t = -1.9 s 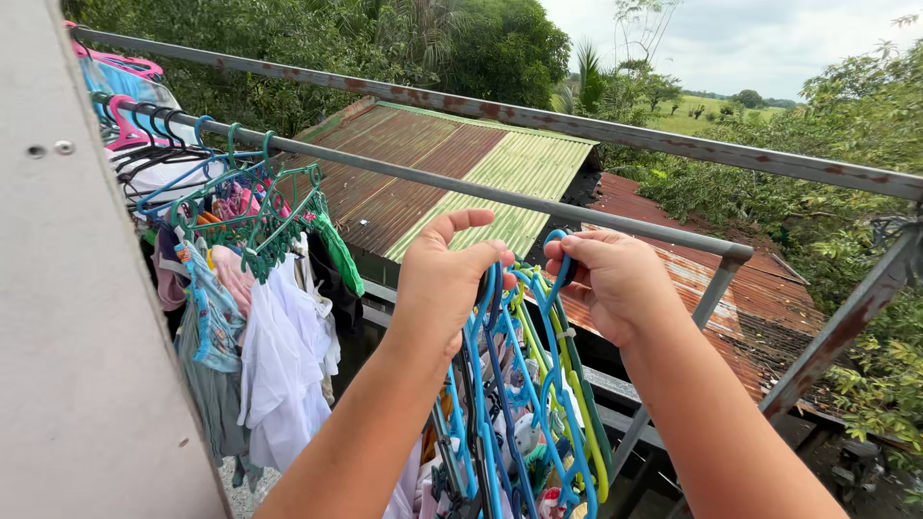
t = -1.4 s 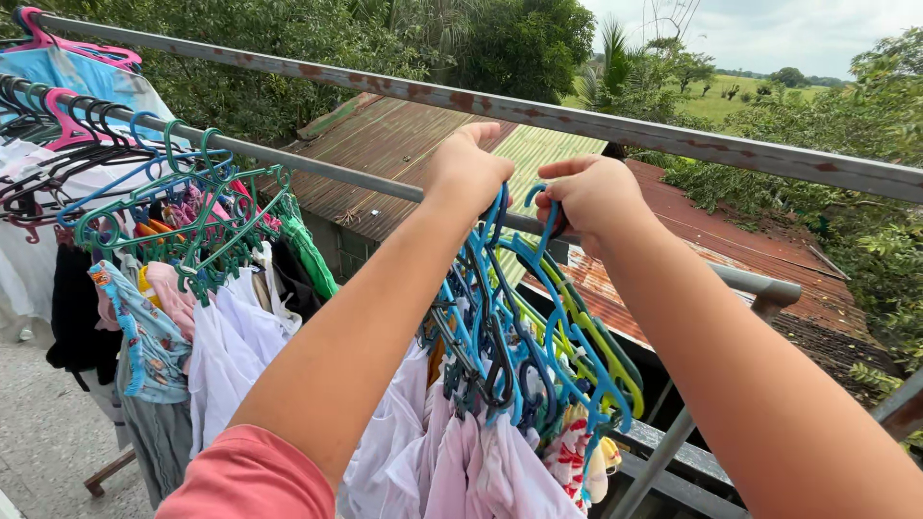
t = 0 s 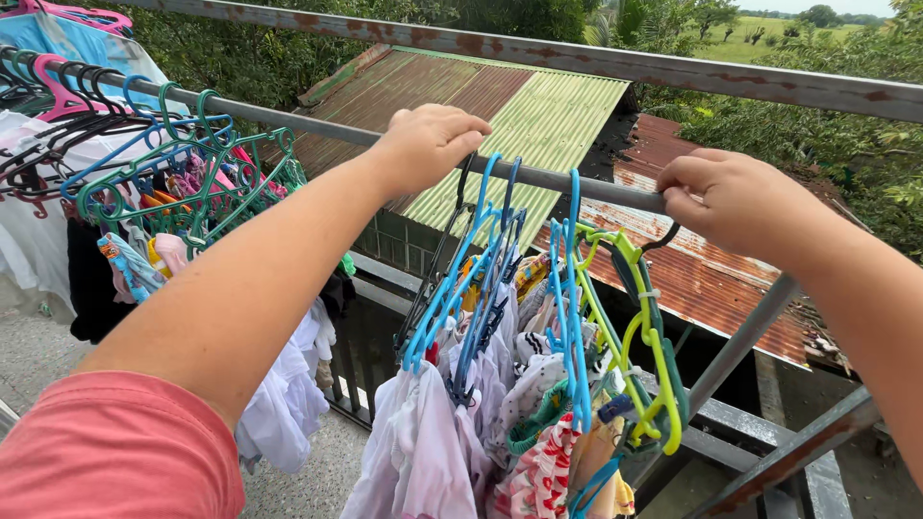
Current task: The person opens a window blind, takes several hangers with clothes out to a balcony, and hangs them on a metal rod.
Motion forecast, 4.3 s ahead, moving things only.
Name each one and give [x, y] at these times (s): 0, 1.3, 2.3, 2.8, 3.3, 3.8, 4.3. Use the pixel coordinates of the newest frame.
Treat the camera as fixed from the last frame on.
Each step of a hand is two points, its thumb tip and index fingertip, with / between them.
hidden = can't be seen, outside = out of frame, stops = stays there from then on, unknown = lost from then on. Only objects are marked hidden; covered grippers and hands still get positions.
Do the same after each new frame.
light blue clip hanger with white clothes: [447, 296] [380, 250] [292, 228] [292, 228] [292, 228] hidden hidden
navy clip hanger with lilac clothes: [483, 317] [463, 291] [461, 283] [409, 280] [379, 226] hidden hidden
light blue clip hanger with patterned clothes: [570, 332] [541, 319] [550, 338] [550, 338] [550, 338] hidden hidden
lime green clip hanger with clothes: [637, 339] [566, 291] [566, 291] [566, 291] [566, 291] hidden hidden
black clip hanger with clothes: [436, 274] hidden [249, 198] [249, 198] [249, 198] hidden hidden
left hand: [478, 136]/[486, 133] [400, 146]/[398, 136] [441, 135]/[441, 103] [446, 151]/[437, 150] [400, 251]/[385, 203] unknown
right hand: [670, 195]/[664, 193] [501, 196]/[494, 154] [576, 249]/[610, 122] [596, 245]/[607, 135] [444, 267]/[399, 190] outside unknown

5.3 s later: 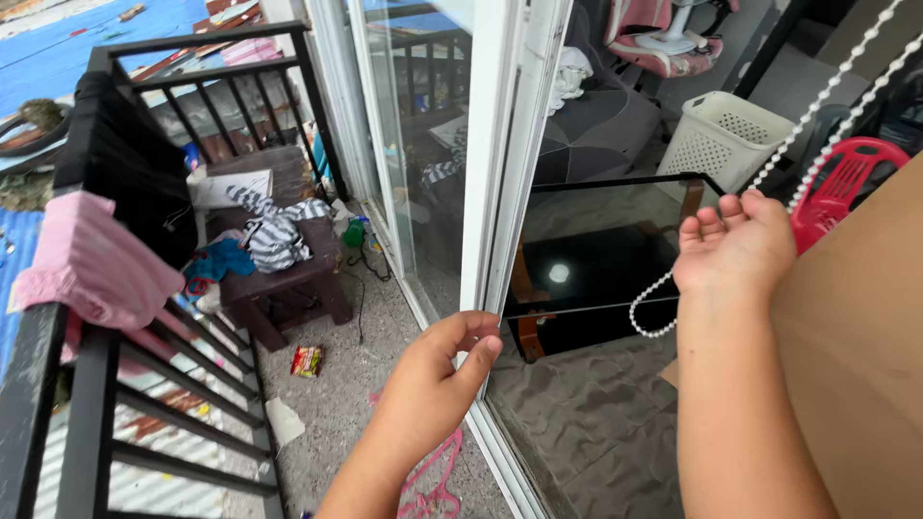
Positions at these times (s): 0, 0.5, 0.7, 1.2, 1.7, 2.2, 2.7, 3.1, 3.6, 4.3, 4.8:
white bead chain: [786, 159] [863, 129] [877, 202] outside outside [916, 186] outside outside [763, 23] [740, 141] [611, 193]
grey stained roller blind: hidden hidden hidden hidden hidden hidden hidden outside outside outside [544, 44]
white roller blind with tan backing: [858, 360] [853, 244] [850, 273] outside outside stops
left hand: [497, 343]/[492, 322] [689, 221]/[695, 219] [745, 199]/[748, 202] outside outside outside outside [685, 227]/[657, 227] [770, 234]/[719, 223] [804, 119]/[775, 127] [656, 302]/[666, 307]
right hand: [750, 193]/[741, 196] [883, 158]/outside outside outside outside [891, 317]/[875, 329] [689, 256]/[651, 280] [869, 173]/outside [815, 179]/[788, 192] [723, 295]/[716, 320] [724, 254]/[688, 258]

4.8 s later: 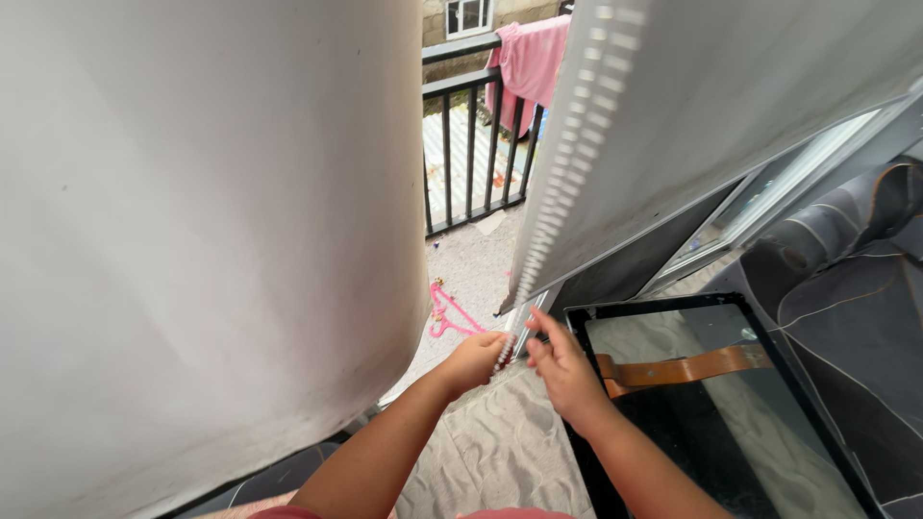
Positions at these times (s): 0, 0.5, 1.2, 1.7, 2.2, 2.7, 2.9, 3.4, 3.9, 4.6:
white bead chain: [555, 202] [547, 230] [551, 148] [558, 120] [534, 151] [538, 157] [553, 179] [546, 158] hidden hidden
grey stained roller blind: [707, 101] [683, 106] [683, 106] [683, 106] [683, 106] [683, 106] [683, 106] [683, 106] [683, 106] hidden
white roller blind with tan backing: [209, 231] [209, 231] [142, 219] outside outside [61, 294] [223, 197] [398, 161] hidden hidden
sliding screen door: hidden hidden [279, 432] [149, 238] [243, 328] [348, 243] [423, 212] [496, 156] [547, 350] hidden
left hand: [507, 335]/[509, 358] [424, 294]/[439, 252] [309, 276]/[295, 257] [166, 234]/[33, 239] [115, 222]/[99, 222] [387, 171]/[354, 186] [465, 145]/[435, 149] [576, 160]/[568, 124] [579, 371]/[570, 362] outside
right hand: [530, 343]/[526, 314] [499, 304]/[484, 299] [525, 306]/[508, 298] [508, 305]/[488, 296] [496, 300]/[476, 296] [494, 317]/[480, 303] [536, 320]/[532, 289] [596, 402]/[586, 401] outside outside

